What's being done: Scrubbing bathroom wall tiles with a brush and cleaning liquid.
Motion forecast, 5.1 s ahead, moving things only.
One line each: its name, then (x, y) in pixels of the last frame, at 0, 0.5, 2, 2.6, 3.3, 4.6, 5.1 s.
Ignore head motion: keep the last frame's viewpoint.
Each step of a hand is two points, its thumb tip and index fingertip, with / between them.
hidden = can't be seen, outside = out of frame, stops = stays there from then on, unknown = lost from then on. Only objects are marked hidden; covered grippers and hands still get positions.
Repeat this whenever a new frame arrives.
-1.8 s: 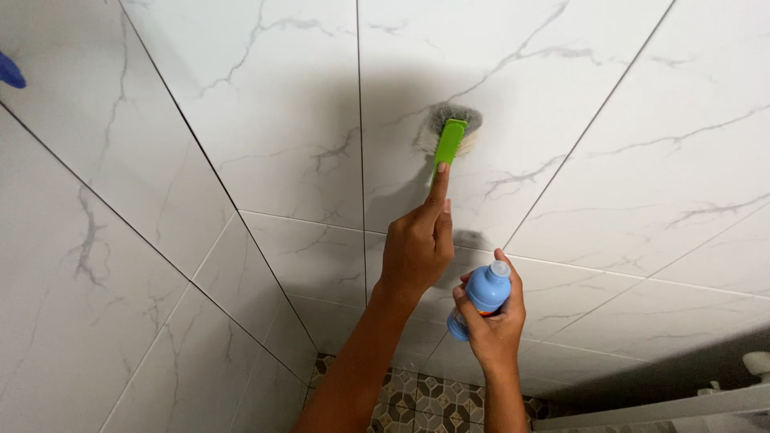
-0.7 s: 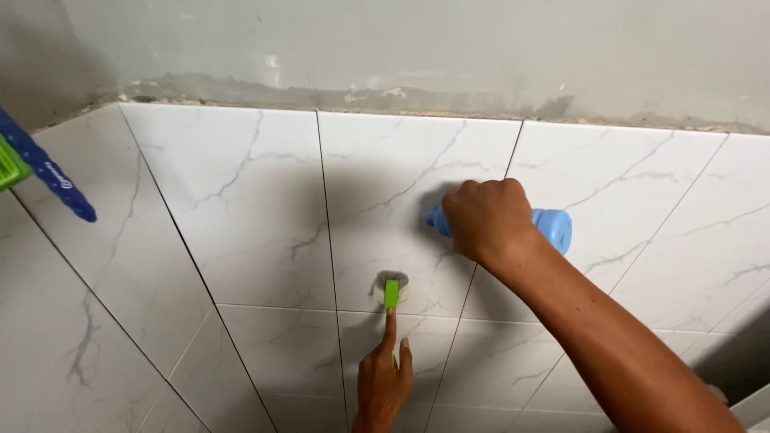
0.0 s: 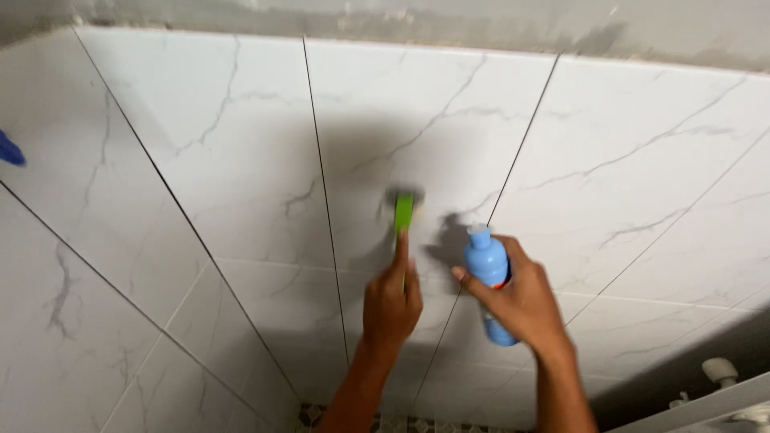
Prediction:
green scrub brush: (402, 221) (378, 158) (391, 279) (408, 259) (419, 253) (370, 206) (356, 273)
blue Vixal cleaner bottle: (493, 286) (445, 310) (451, 295) (457, 307) (425, 361) (293, 258) (282, 260)
left hand: (409, 269)/(395, 234) (393, 224)/(371, 179) (398, 308)/(385, 275) (415, 300)/(402, 264) (417, 298)/(417, 258) (302, 283)/(289, 232) (295, 281)/(282, 235)
right hand: (453, 279)/(479, 248) (418, 299)/(439, 278) (427, 279)/(458, 264) (434, 290)/(463, 274) (412, 348)/(412, 323) (358, 270)/(366, 238) (347, 315)/(355, 287)

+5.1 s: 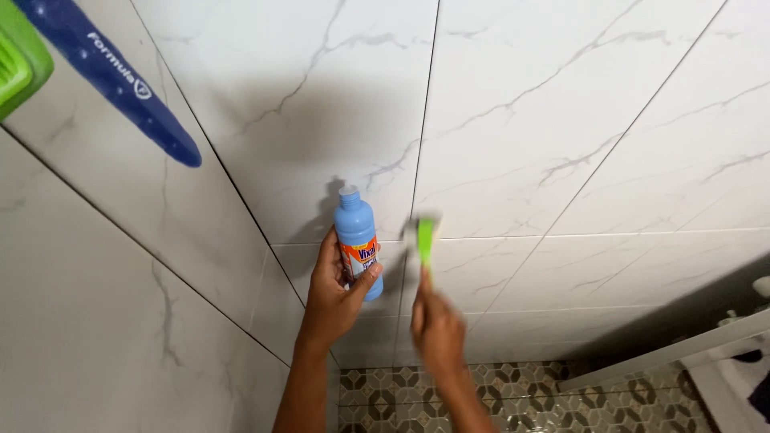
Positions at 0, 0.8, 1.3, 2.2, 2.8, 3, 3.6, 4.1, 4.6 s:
green scrub brush: (425, 248) (453, 151) (436, 188) (443, 167) (443, 135) (414, 266) (425, 230) (452, 99) (436, 184)
blue Vixal cleaner bottle: (360, 247) (352, 227) (346, 247) (352, 260) (344, 260) (340, 261) (345, 269) stops
left hand: (380, 267)/(351, 219) (368, 244)/(346, 202) (356, 258)/(352, 226) (358, 265)/(360, 241) (352, 269)/(354, 246) (347, 270)/(348, 243) (354, 274)/(353, 247) (357, 279)/(355, 250) (358, 279)/(355, 250)
right hand: (423, 293)/(427, 263) (441, 230)/(449, 191) (432, 247)/(439, 213) (434, 235)/(443, 198) (429, 214)/(441, 174) (413, 302)/(417, 274) (421, 278)/(426, 247) (437, 184)/(448, 139) (430, 241)/(436, 205)

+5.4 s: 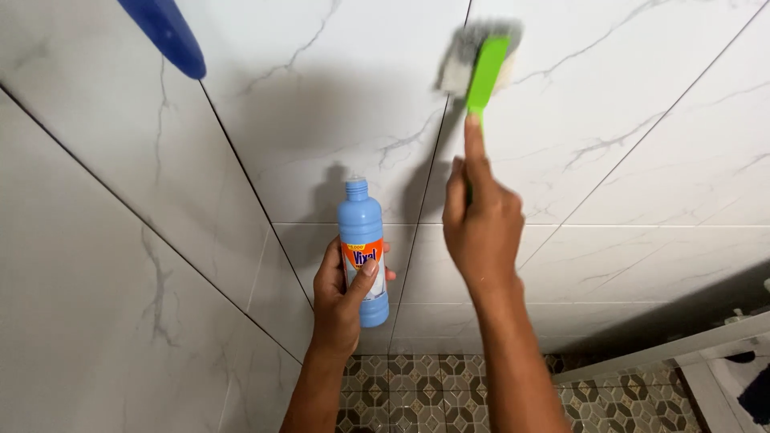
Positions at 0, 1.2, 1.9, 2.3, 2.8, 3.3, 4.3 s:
green scrub brush: (481, 88) (445, 210) (433, 189) (421, 227) (451, 120) (452, 145) (427, 257)
blue Vixal cleaner bottle: (363, 254) (366, 250) (357, 234) (361, 230) (371, 239) (370, 244) (384, 251)
left hand: (373, 260)/(368, 234) (374, 257)/(367, 232) (373, 242)/(354, 213) (381, 242)/(359, 209) (387, 250)/(369, 218) (381, 251)/(376, 225) (400, 258)/(385, 231)
right hand: (455, 175)/(473, 126) (434, 260)/(447, 222) (428, 244)/(437, 206) (417, 280)/(426, 241) (437, 203)/(450, 154) (438, 214)/(453, 167) (428, 285)/(434, 256)

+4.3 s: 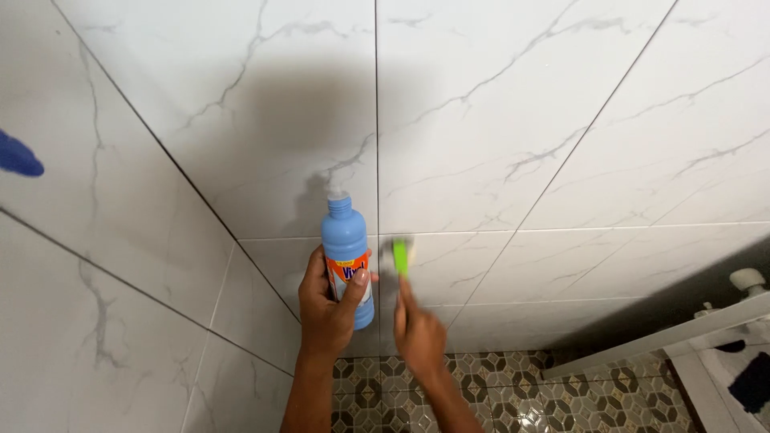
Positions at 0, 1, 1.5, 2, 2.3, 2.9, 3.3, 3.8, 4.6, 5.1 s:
green scrub brush: (401, 265) (451, 158) (430, 252) (423, 261) (488, 159) (470, 198) (468, 225) (520, 125) (423, 226) (415, 140)
blue Vixal cleaner bottle: (349, 263) (343, 261) (345, 270) (340, 270) (347, 266) (354, 263) (348, 259) (356, 233) (331, 185) (332, 190)
left hand: (363, 271)/(351, 243) (356, 263)/(349, 244) (358, 275)/(349, 252) (354, 275)/(345, 251) (358, 275)/(351, 251) (364, 268)/(360, 246) (355, 267)/(350, 237) (369, 243)/(358, 209) (350, 184)/(333, 170) (345, 190)/(339, 166)
right hand: (402, 293)/(407, 264) (438, 219)/(445, 190) (425, 290)/(430, 265) (423, 292)/(427, 267) (467, 217)/(474, 193) (464, 241)/(467, 214) (458, 265)/(465, 243) (494, 193)/(506, 160) (418, 270)/(423, 241) (404, 204)/(411, 164)

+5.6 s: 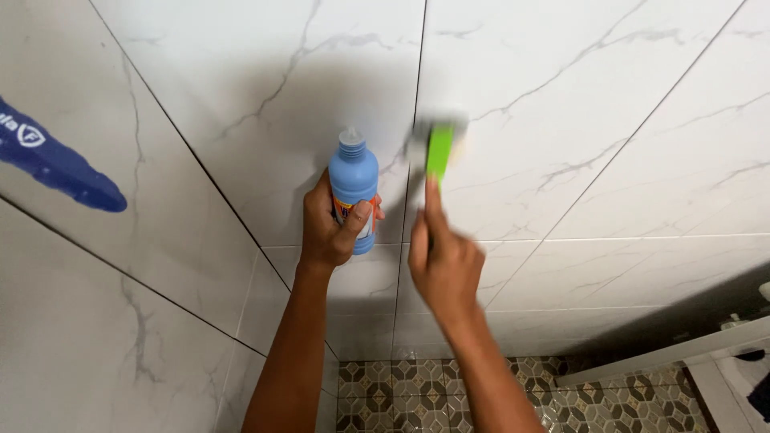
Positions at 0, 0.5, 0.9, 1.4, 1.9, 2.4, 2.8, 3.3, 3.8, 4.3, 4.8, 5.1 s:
green scrub brush: (437, 161) (414, 255) (424, 187) (447, 108) (414, 222) (404, 282) (429, 135) (435, 193) (423, 272) (447, 239) (514, 114) (456, 276)
blue Vixal cleaner bottle: (355, 200) (353, 198) (351, 198) (346, 197) (346, 193) (341, 193) (344, 194) (345, 195) (338, 190) (344, 193) stops
left hand: (369, 199)/(365, 178) (370, 196)/(363, 173) (369, 198)/(361, 172) (358, 198)/(359, 178) (357, 196)/(357, 174) (352, 197)/(355, 177) (352, 194)/(355, 175) (354, 197)/(358, 178) (345, 194)/(351, 176) (355, 196)/(359, 177) stops
right hand: (424, 219)/(433, 180) (409, 290)/(415, 258) (413, 244)/(423, 205) (428, 184)/(441, 140) (407, 264)/(415, 232) (403, 312)/(407, 285) (416, 205)/(427, 162) (428, 245)/(435, 212) (423, 301)/(425, 276) (443, 274)/(447, 248) (493, 184)/(503, 146) (457, 303)/(458, 278)

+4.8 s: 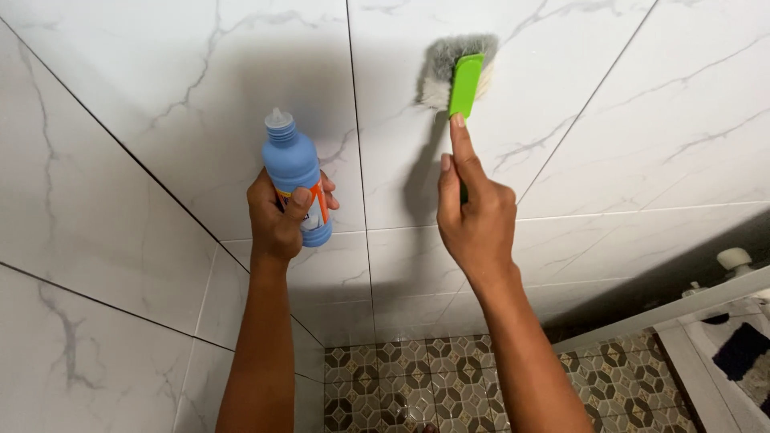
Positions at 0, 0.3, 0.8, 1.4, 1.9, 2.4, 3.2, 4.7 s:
green scrub brush: (462, 97) (428, 262) (472, 182) (518, 150) (539, 130) (476, 243) (492, 196) (548, 221)
blue Vixal cleaner bottle: (298, 185) (299, 190) (324, 178) (314, 178) (319, 164) (312, 169) (337, 221) (284, 215)
left hand: (303, 189)/(315, 171) (308, 190)/(313, 173) (338, 178)/(333, 164) (328, 181)/(326, 158) (334, 165)/(329, 150) (324, 167)/(324, 150) (351, 210)/(335, 202) (294, 212)/(289, 191)
right hand: (448, 169)/(455, 131) (430, 288)/(431, 263) (462, 226)/(467, 201) (496, 202)/(505, 172) (518, 183)/(527, 155) (474, 272)/(474, 253) (487, 240)/(491, 211) (521, 250)/(533, 230)

